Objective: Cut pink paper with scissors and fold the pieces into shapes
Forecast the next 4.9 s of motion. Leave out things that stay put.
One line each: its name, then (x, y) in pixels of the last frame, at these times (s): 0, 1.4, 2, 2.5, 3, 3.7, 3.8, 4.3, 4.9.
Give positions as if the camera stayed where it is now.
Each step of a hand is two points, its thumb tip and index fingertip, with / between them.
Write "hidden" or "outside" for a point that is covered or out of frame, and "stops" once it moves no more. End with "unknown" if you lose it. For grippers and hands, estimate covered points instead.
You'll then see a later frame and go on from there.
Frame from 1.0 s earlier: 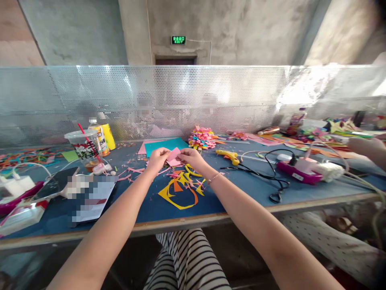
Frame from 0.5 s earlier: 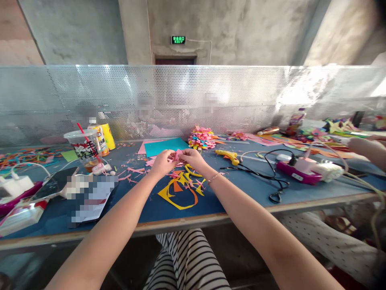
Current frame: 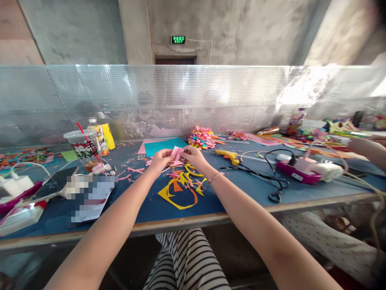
right hand: (180, 153)/(182, 154) (181, 155)/(179, 152) (183, 152)/(177, 150) (178, 153)/(177, 150) (179, 155)/(177, 151) (177, 154)/(177, 152) (178, 154)/(177, 152) (178, 154)/(177, 153) (179, 153)/(179, 146)

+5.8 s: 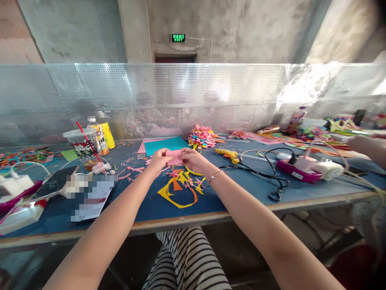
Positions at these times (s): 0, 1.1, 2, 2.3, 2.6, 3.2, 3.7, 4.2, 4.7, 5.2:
left hand: (177, 156)/(172, 153) (173, 151)/(170, 149) (173, 153)/(172, 154) (173, 152)/(171, 152) (174, 152)/(173, 150) (179, 153)/(180, 146) (178, 153)/(175, 144) (175, 151)/(174, 145) (172, 150)/(169, 146) (170, 148)/(168, 146)

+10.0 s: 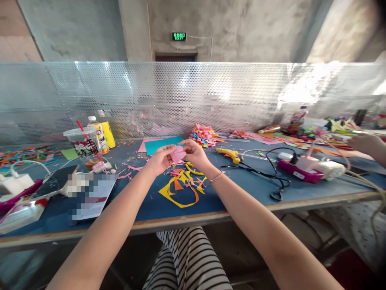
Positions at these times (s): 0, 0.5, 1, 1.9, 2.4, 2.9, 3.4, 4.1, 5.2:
left hand: (175, 147)/(175, 147) (178, 152)/(176, 148) stops
right hand: (180, 155)/(179, 146) (179, 163)/(174, 146) (179, 162)/(177, 152) (179, 159)/(179, 156) (182, 154)/(182, 152) (181, 155)/(181, 153) (180, 156)/(180, 153) (180, 158)/(180, 152) (179, 159)/(181, 152)

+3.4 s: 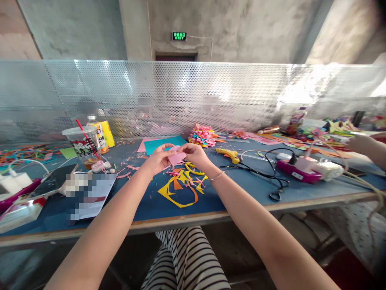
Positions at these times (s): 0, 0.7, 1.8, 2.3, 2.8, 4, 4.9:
left hand: (176, 152)/(173, 145) (175, 151)/(173, 145) (177, 153)/(175, 147) (183, 156)/(181, 153) (180, 153)/(180, 151) stops

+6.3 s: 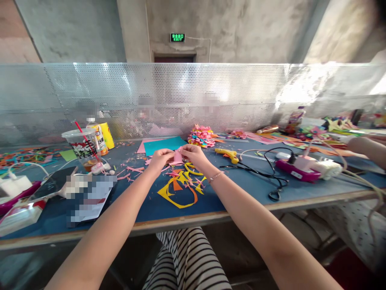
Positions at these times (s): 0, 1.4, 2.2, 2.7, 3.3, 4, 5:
small pink paper piece: (178, 155) (175, 148) (177, 150) stops
left hand: (177, 153)/(176, 153) (176, 150)/(177, 152) (176, 151)/(176, 153) (178, 151)/(177, 151) (178, 151)/(177, 149) (177, 151)/(177, 151) (175, 149)/(175, 145)
right hand: (179, 150)/(181, 152) (179, 150)/(176, 148) (184, 149)/(177, 144) (181, 151)/(178, 149) stops

